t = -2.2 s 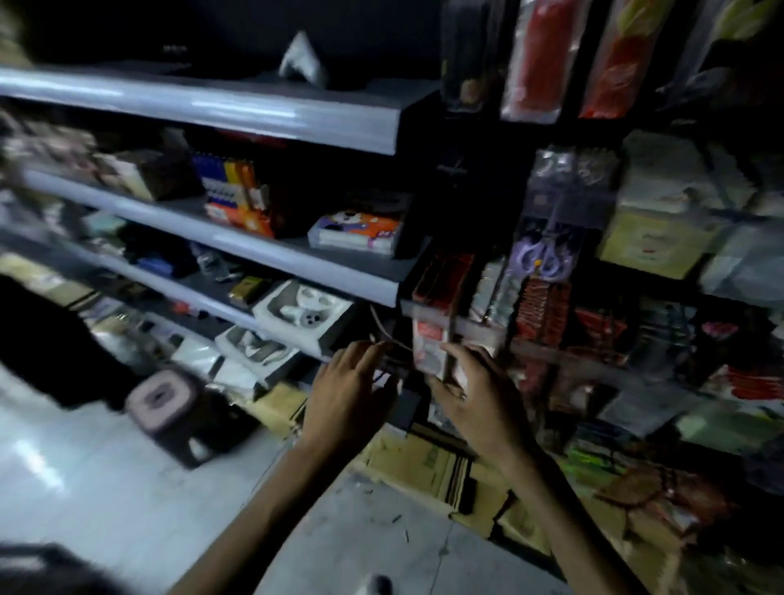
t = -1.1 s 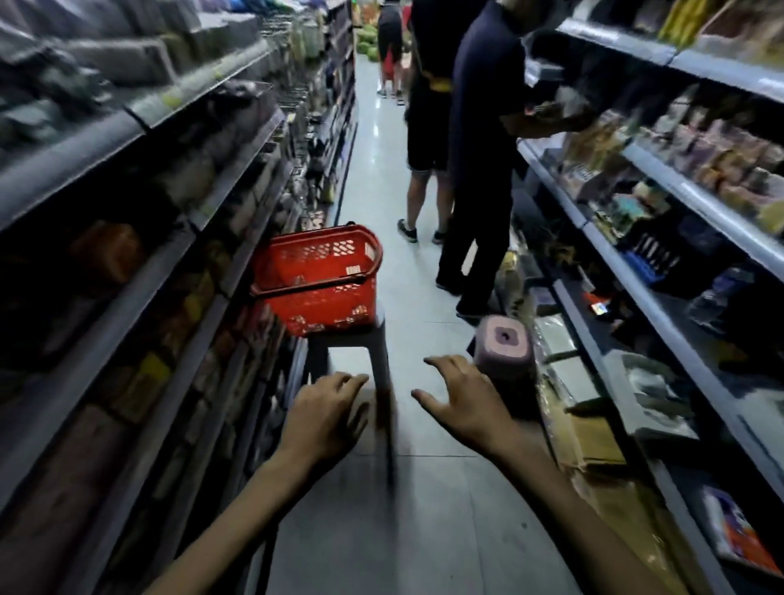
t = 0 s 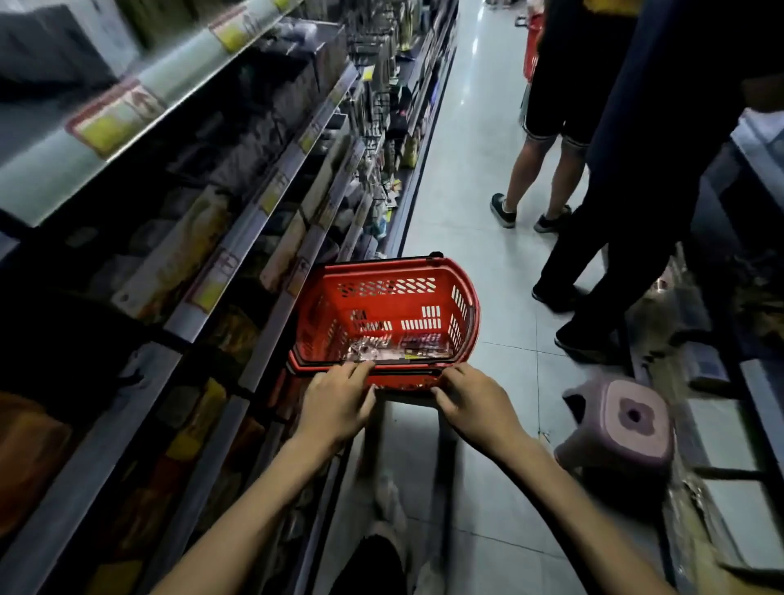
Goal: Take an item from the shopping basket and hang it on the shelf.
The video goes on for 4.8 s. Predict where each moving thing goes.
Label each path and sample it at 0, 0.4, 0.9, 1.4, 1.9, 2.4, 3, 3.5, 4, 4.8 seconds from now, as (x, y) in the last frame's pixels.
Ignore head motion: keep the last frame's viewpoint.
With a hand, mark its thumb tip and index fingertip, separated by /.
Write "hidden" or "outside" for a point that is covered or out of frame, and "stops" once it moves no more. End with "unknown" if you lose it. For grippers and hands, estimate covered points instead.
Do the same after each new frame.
purple scissors pack: hidden (401, 357) (401, 357) (401, 357) (398, 355) (388, 317) (355, 330) (351, 335) (352, 333) (374, 283)
pink scissors pack: hidden hidden hidden hidden hidden hidden (396, 345) (396, 345) (394, 342) (434, 265)
left hand: (372, 392)/(368, 373) (385, 361)/(373, 355) (379, 351)/(371, 364) (372, 352)/(367, 360) (371, 352)/(366, 359) (378, 324)/(368, 323) (358, 325)/(360, 321) (354, 327)/(355, 324) (354, 327)/(356, 323) (375, 281)/(376, 275)
right hand: (435, 390)/(441, 386) (421, 335)/(434, 350) (420, 344)/(430, 347) (417, 345)/(422, 332) (421, 349)/(420, 343) (400, 329)/(394, 325) (413, 317)/(412, 320) (420, 357)/(418, 342) (410, 325)/(407, 320) (421, 240)/(434, 263)

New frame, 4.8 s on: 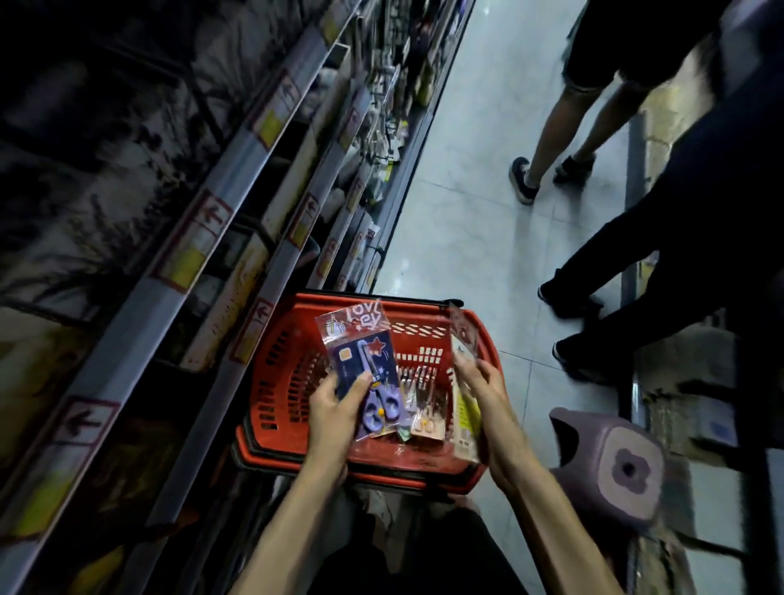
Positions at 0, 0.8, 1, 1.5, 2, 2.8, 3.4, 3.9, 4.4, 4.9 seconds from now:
purple scissors pack: (365, 373) (501, 442) (565, 478) outside hidden hidden hidden hidden hidden hidden
pink scissors pack: (464, 393) (639, 504) (696, 547) outside outside hidden hidden hidden hidden hidden
left hand: (366, 378)/(369, 369) (476, 427)/(471, 399) (522, 437)/(528, 416) outside outside unknown
right hand: (452, 354)/(459, 358) (641, 497)/(621, 453) (690, 538)/(700, 490) outside unknown

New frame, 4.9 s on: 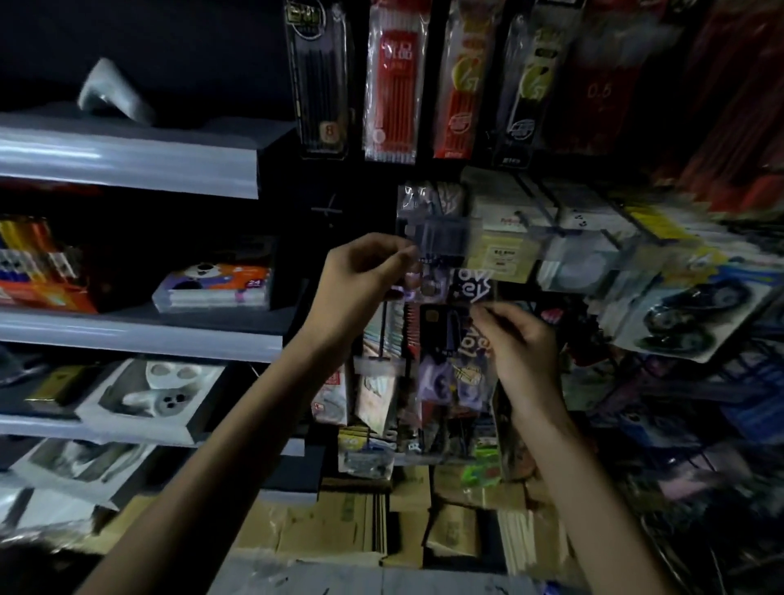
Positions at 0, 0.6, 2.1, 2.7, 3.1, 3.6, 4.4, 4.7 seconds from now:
purple scissors pack: (451, 343) (437, 292) (432, 281) (442, 265) (442, 258) (432, 251) (429, 249) (439, 241)
pink scissors pack: (475, 399) (455, 349) (461, 381) (443, 397) (441, 393) (455, 379) (453, 376) (452, 367)
left hand: (406, 254)/(411, 260) (395, 226)/(414, 208) (407, 334)/(402, 334) (406, 332)/(406, 332) (399, 337)/(400, 311) (399, 308)/(398, 280) (404, 304)/(391, 284) (416, 321)/(416, 309)
right hand: (475, 307)/(475, 308) (457, 261)/(452, 261) (449, 269)/(448, 283) (438, 339)/(456, 315) (439, 335)/(453, 307) (430, 308)/(444, 279) (429, 305)/(445, 288) (479, 300)/(477, 306)

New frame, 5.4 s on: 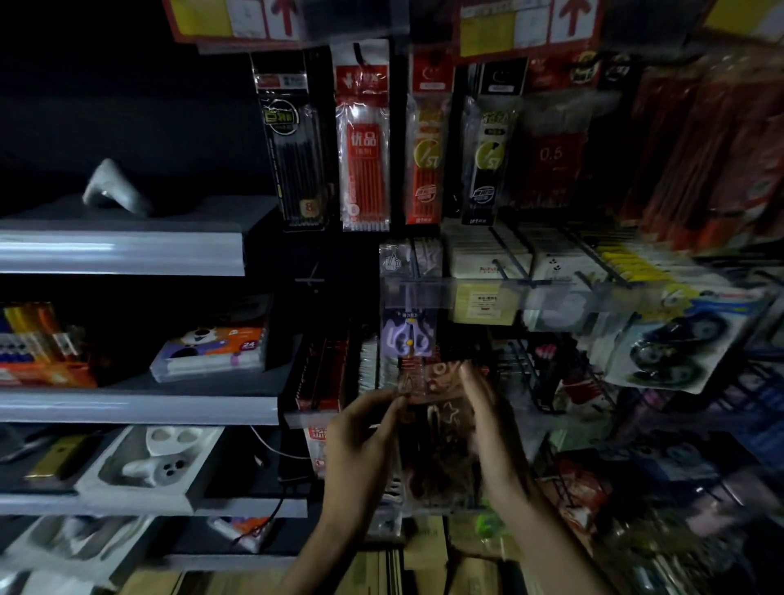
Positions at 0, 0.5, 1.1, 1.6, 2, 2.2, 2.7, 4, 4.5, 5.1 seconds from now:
pink scissors pack: (436, 436) (436, 419) (434, 379) (424, 351) (422, 347) (421, 343) (418, 342) (408, 339) (406, 314) (409, 310)
left hand: (401, 403)/(410, 395) (390, 333)/(385, 317) (387, 292)/(393, 269) (390, 300)/(394, 266) (401, 320)/(398, 274) (400, 320)/(399, 273) (384, 335)/(389, 306) (380, 395)/(371, 365) (380, 376)/(378, 339) (390, 364)/(390, 332)
right hand: (460, 366)/(439, 366) (448, 386)/(444, 377) (450, 342)/(448, 335) (436, 308)/(434, 307) (430, 304)/(426, 309) (428, 300)/(426, 304) (428, 312)/(429, 317) (428, 396)/(436, 364) (418, 369)/(432, 334) (416, 356)/(434, 325)

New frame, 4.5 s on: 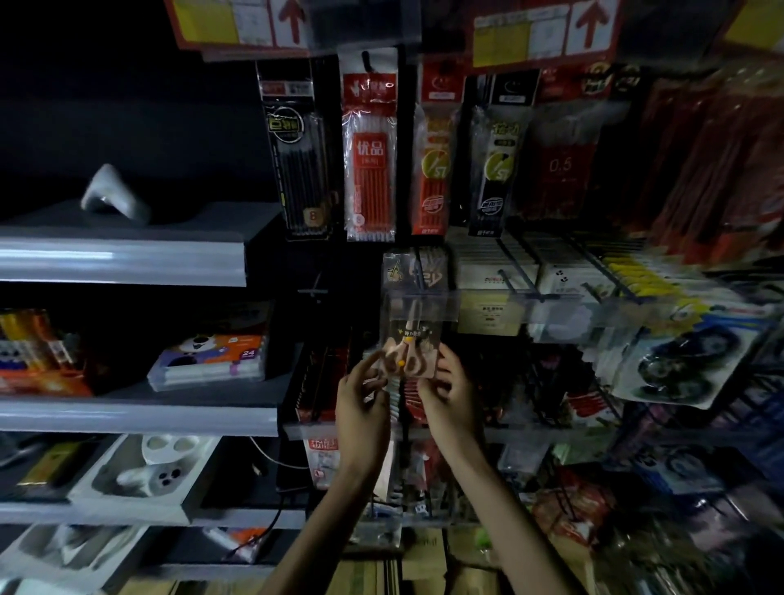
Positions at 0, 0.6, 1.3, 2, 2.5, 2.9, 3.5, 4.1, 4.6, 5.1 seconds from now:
pink scissors pack: (410, 325) (413, 321) (414, 321) (418, 339) hidden hidden hidden hidden hidden hidden
left hand: (382, 388)/(381, 350) (392, 375)/(393, 342) (397, 375)/(394, 350) outside outside unknown
right hand: (422, 381)/(436, 345) (419, 367)/(438, 336) (422, 378)/(445, 342) outside outside unknown

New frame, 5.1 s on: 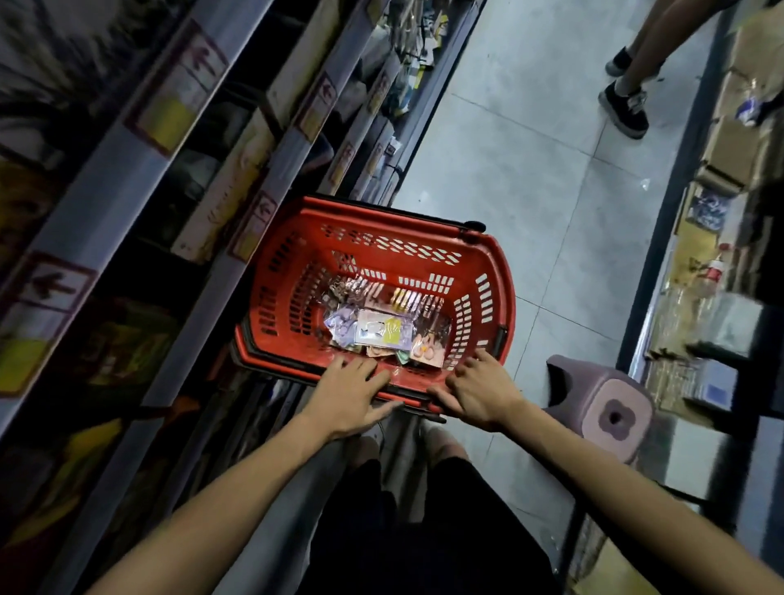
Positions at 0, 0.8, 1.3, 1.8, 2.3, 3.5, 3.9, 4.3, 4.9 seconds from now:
purple scissors pack with yellow sticker: (381, 329) (381, 329) (376, 324) (382, 304) (338, 310) (313, 310) (316, 283) (370, 272) (500, 247)
purple scissors pack: (408, 301) (408, 301) (408, 301) (408, 301) (408, 301) (383, 308) (399, 281) (480, 252) (603, 321)
left hand: (394, 401)/(378, 377) (369, 356)/(366, 371) (372, 357)/(368, 371) (385, 346)/(370, 329) (342, 310)/(349, 313) (318, 309)/(314, 328) (326, 292)/(326, 282) (392, 271)/(401, 253) (501, 167)/(525, 224)
right hand: (433, 385)/(465, 392) (392, 335)/(399, 322) (387, 346)/(386, 317) (397, 324)/(395, 319) (388, 332)/(369, 320) (393, 308)/(385, 287) (407, 297)/(404, 271) (478, 253)/(486, 217) (605, 316)/(644, 293)

